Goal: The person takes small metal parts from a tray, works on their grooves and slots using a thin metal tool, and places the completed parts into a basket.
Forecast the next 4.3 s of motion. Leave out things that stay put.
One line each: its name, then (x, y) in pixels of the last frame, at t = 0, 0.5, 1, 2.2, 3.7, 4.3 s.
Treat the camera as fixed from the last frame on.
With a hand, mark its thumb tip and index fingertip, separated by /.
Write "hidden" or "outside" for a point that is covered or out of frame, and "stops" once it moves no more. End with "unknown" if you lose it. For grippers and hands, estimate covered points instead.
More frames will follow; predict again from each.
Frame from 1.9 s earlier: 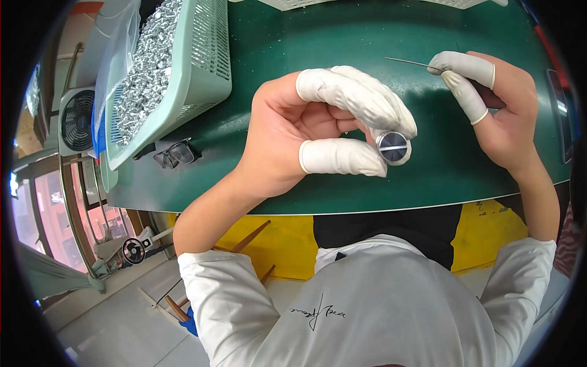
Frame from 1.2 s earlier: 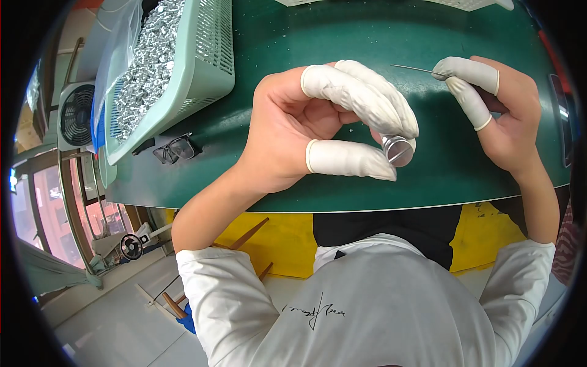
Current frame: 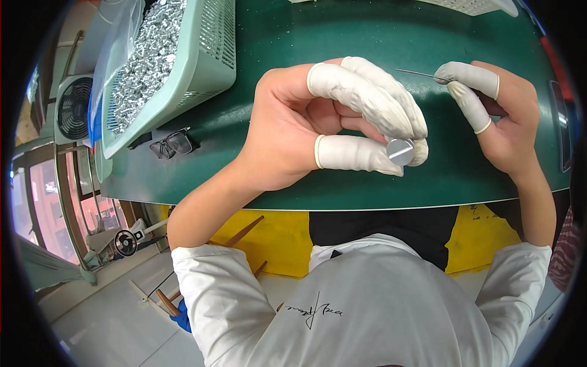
thin metal needle tool: (421, 74) (420, 74) (457, 32) (414, 99) (447, 41) (425, 59)
small grooved silver metal part: hidden hidden hidden hidden (426, 59) (392, 63)
left hand: (386, 168)/(384, 120) (353, 76)/(380, 57) (344, 90)/(390, 65) unknown
right hand: (459, 86)/(446, 72) (463, 84)/(452, 72) (488, 62)/(480, 54) (453, 86)/(438, 75) (458, 56)/(439, 35) (478, 90)/(459, 58)

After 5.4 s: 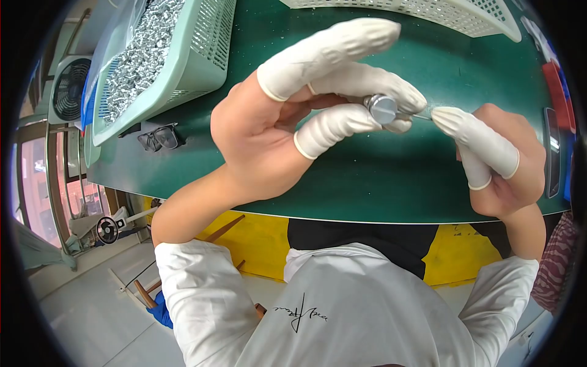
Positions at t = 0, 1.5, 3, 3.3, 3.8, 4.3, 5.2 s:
thin metal needle tool: (419, 117) (420, 168) (410, 182) (410, 183) (409, 187) (423, 178) (422, 184)
small grooved silver metal part: (382, 108) hidden (380, 189) (380, 191) (379, 195) (381, 195) (381, 201)
left hand: (374, 122)/(373, 5) (367, 188)/(378, 167) (357, 202)/(328, 193) (361, 206)/(330, 197) (362, 216)/(334, 203) (367, 188)/(363, 174) (361, 203)/(358, 175)
right hand: (470, 150)/(444, 114) (458, 171)/(440, 161) (458, 177)/(429, 159) (455, 177)/(427, 159) (453, 175)/(427, 162) (459, 177)/(432, 157) (461, 185)/(434, 160)

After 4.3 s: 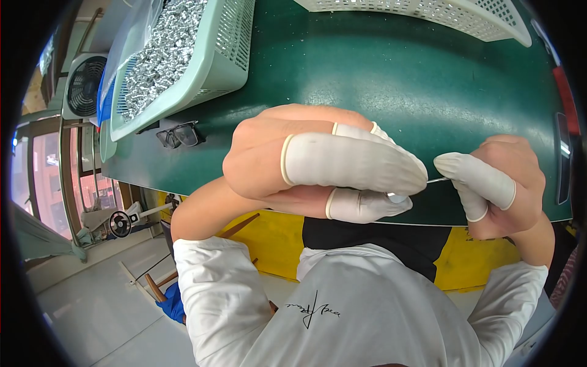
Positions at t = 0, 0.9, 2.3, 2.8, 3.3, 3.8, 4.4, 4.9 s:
thin metal needle tool: (437, 181) (436, 186) (419, 163) (413, 122) (437, 48) (431, 56) (430, 57) (424, 62)
small grooved silver metal part: (397, 195) (397, 201) (407, 164) (417, 121) (384, 80) (370, 51) (390, 67) hidden
left hand: (384, 189)/(381, 175) (378, 202)/(377, 176) (394, 178)/(409, 146) (398, 134)/(409, 105) (377, 88)/(396, 68) (364, 66)/(375, 33) (368, 74)/(387, 47) (351, 71)/(365, 58)
right hand: (471, 180)/(446, 160) (473, 188)/(448, 163) (440, 170)/(431, 166) (453, 132)/(446, 116) (467, 75)/(451, 66) (461, 82)/(446, 73) (460, 83)/(445, 74) (457, 87)/(443, 76)

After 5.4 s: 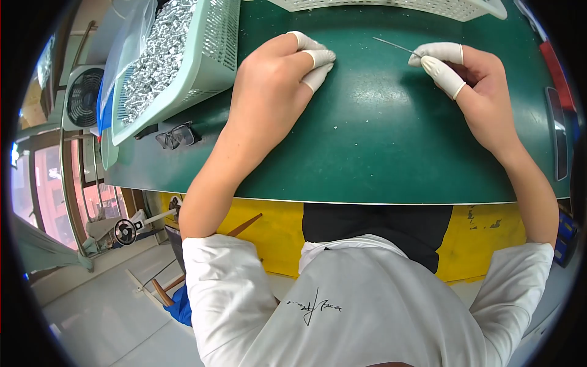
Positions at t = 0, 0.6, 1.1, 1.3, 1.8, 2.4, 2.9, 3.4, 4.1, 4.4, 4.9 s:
thin metal needle tool: (397, 47) (396, 75) (382, 92) (376, 95) (387, 113) (396, 94) (388, 95) (391, 99) (395, 104) hidden hidden
small grooved silver metal part: hidden (347, 66) (357, 87) (361, 89) (378, 112) hidden hidden hidden (377, 107) (382, 110) (390, 116)
left hand: (319, 59)/(329, 44) (345, 87)/(345, 42) (355, 97)/(357, 61) (363, 101)/(364, 63) (375, 122)/(378, 87) (379, 100)/(385, 79) (367, 101)/(380, 78) (378, 107)/(389, 89) (373, 109)/(379, 78) (386, 114)/(392, 85) (388, 124)/(401, 90)
right hand: (427, 66)/(415, 58) (439, 88)/(412, 66) (424, 102)/(406, 83) (417, 101)/(401, 88) (408, 115)/(398, 100) (416, 102)/(402, 84) (427, 107)/(400, 87) (414, 108)/(403, 94) (417, 104)/(406, 99) (419, 114)/(405, 106) (413, 123)/(400, 119)

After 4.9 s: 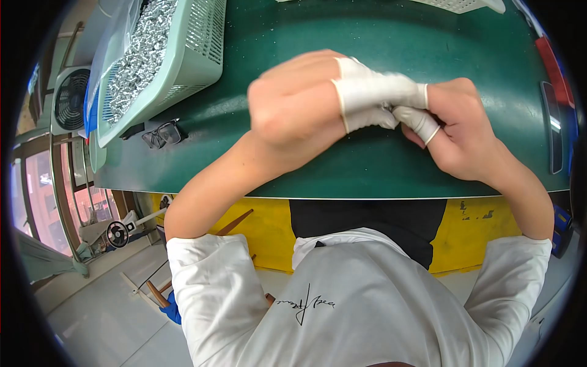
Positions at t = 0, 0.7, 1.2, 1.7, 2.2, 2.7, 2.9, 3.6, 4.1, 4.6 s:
thin metal needle tool: hidden hidden hidden hidden hidden hidden hidden (369, 113) (407, 41) (396, 47)
small grooved silver metal part: (387, 108) (387, 100) (390, 102) (393, 103) (396, 104) (385, 119) (388, 122) (387, 115) (322, 17) hidden
left hand: (385, 117)/(400, 80) (381, 110)/(388, 76) (384, 113)/(394, 81) (381, 116)/(390, 88) (384, 114)/(395, 85) (384, 120)/(391, 95) (386, 136)/(398, 100) (383, 140)/(385, 92) (308, 29)/outside (320, 56)/(332, 38)
right hand: (410, 115)/(397, 112) (409, 113)/(393, 111) (410, 115)/(398, 112) (404, 118)/(398, 103) (397, 119)/(403, 109) (393, 120)/(415, 121) (398, 123)/(410, 122) (406, 116)/(399, 108) (428, 61)/(417, 55) (423, 64)/(414, 56)

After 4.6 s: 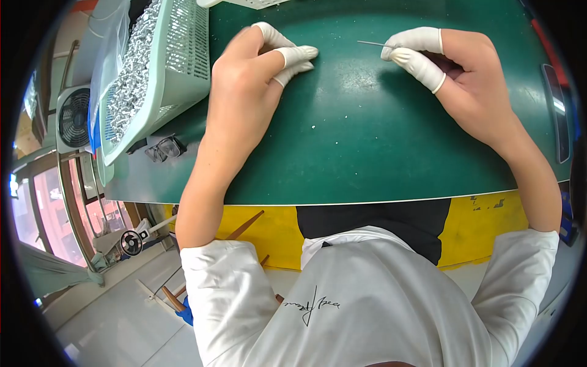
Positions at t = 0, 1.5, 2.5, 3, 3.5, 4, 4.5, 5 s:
thin metal needle tool: (373, 43) (377, 40) (366, 79) (366, 92) (365, 83) (372, 95) (388, 137) (360, 152)
small grooved silver metal part: hidden (312, 40) (340, 78) (341, 88) (338, 86) (349, 96) (368, 139) (376, 146)
left hand: (297, 62)/(306, 43) (302, 51)/(310, 20) (327, 96)/(337, 56) (325, 111)/(332, 66) (326, 114)/(326, 68) (344, 131)/(334, 78) (355, 157)/(344, 114) (362, 162)/(364, 122)
right hand: (404, 58)/(394, 51) (407, 62)/(383, 48) (418, 93)/(389, 72) (417, 104)/(387, 81) (414, 94)/(386, 72) (410, 105)/(387, 81) (402, 137)/(393, 114) (392, 153)/(385, 130)

